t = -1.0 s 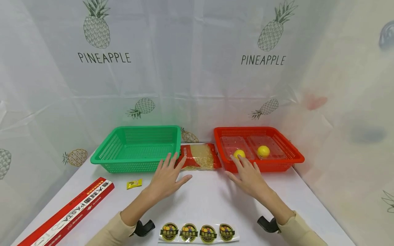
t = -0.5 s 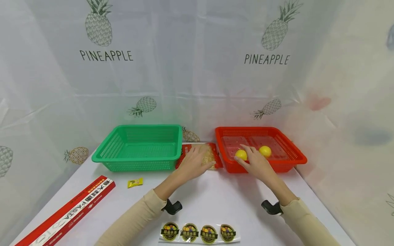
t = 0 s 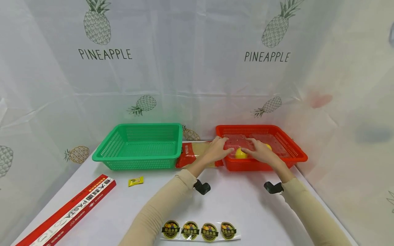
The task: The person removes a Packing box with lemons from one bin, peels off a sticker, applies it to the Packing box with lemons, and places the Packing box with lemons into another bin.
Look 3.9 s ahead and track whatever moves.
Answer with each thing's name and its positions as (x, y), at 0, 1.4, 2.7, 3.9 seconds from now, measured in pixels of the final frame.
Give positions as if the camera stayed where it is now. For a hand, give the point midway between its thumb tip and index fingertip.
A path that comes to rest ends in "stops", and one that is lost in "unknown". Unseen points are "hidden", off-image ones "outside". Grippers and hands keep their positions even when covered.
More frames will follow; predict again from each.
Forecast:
clear plastic box with lemon: (238, 147) (240, 146) (243, 141) (237, 138)
left hand: (233, 144) (244, 153) (242, 144) (228, 130)
right hand: (247, 145) (249, 148) (253, 140) (248, 130)

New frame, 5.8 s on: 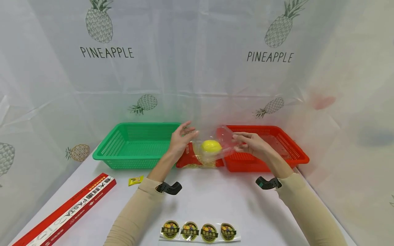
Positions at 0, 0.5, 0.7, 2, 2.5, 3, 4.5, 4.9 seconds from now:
clear plastic box with lemon: (212, 143) (209, 148) (207, 150) (200, 173) (200, 180) (200, 184) stops
left hand: (195, 127) (190, 133) (188, 135) (179, 158) (180, 167) (180, 172) (179, 177) (179, 177)
right hand: (236, 136) (233, 142) (231, 144) (225, 170) (225, 179) (224, 183) (225, 186) (229, 201)

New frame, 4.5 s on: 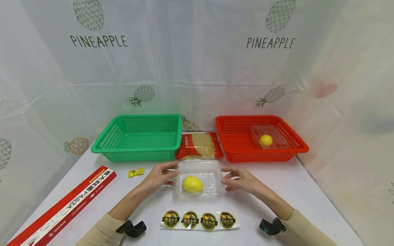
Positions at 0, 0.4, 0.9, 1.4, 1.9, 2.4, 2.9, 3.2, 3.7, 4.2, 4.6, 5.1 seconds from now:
round black and gold sticker: (227, 219) (227, 219) (227, 219) (227, 219) (226, 219) (226, 221) (225, 216) (226, 200) (211, 179) (202, 172) (201, 170) (198, 172)
left hand: (178, 169) (178, 170) (187, 178) (209, 228) (206, 230) (205, 230) (205, 230) (206, 229) (204, 207) (195, 171) stops
right hand: (223, 178) (228, 192) (225, 213) (224, 216) (224, 216) (225, 217) (230, 211) (228, 195) (211, 175) (202, 168) (199, 168) (201, 169)

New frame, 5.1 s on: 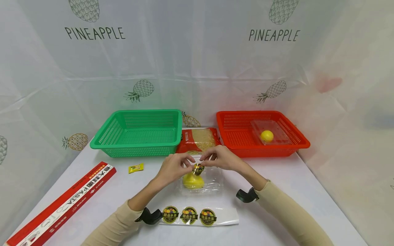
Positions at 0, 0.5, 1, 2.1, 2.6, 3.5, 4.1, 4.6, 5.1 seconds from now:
right hand: (202, 166) (205, 170) (204, 170) (204, 173) (200, 172) (208, 172) (207, 174) (204, 170) (207, 173)

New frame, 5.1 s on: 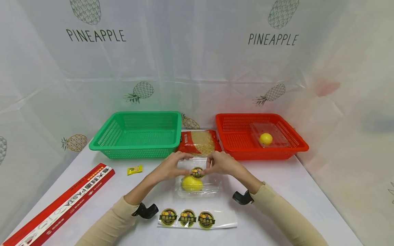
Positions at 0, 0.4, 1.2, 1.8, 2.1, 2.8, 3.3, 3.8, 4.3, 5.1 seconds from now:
clear plastic box with lemon: (198, 178) (197, 178) (194, 173) (197, 174) (197, 164) (179, 135) (169, 127) (161, 127) (158, 129) (158, 133)
round black and gold sticker: (197, 173) (198, 172) (194, 167) (197, 167) (197, 158) (179, 127) (169, 119) (161, 119) (158, 122) (158, 127)
left hand: (192, 167) (191, 165) (182, 165) (183, 166) (182, 157) (162, 129) (154, 120) (146, 120) (144, 123) (144, 129)
right hand: (206, 175) (209, 172) (213, 169) (213, 170) (213, 161) (194, 131) (182, 123) (172, 121) (170, 125) (166, 127)

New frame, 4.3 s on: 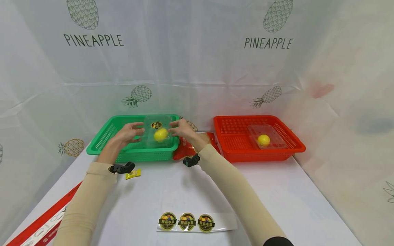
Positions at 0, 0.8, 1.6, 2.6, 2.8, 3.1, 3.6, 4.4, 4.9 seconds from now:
round black and gold sticker: (156, 125) (156, 130) (159, 133) stops
left hand: (142, 127) (142, 132) (145, 134) (194, 130) (209, 133) (224, 135) (248, 137) (252, 138) (254, 140)
right hand: (168, 128) (164, 129) (162, 131) (207, 130) (224, 131) (246, 131) (268, 131) (278, 133) (273, 137)

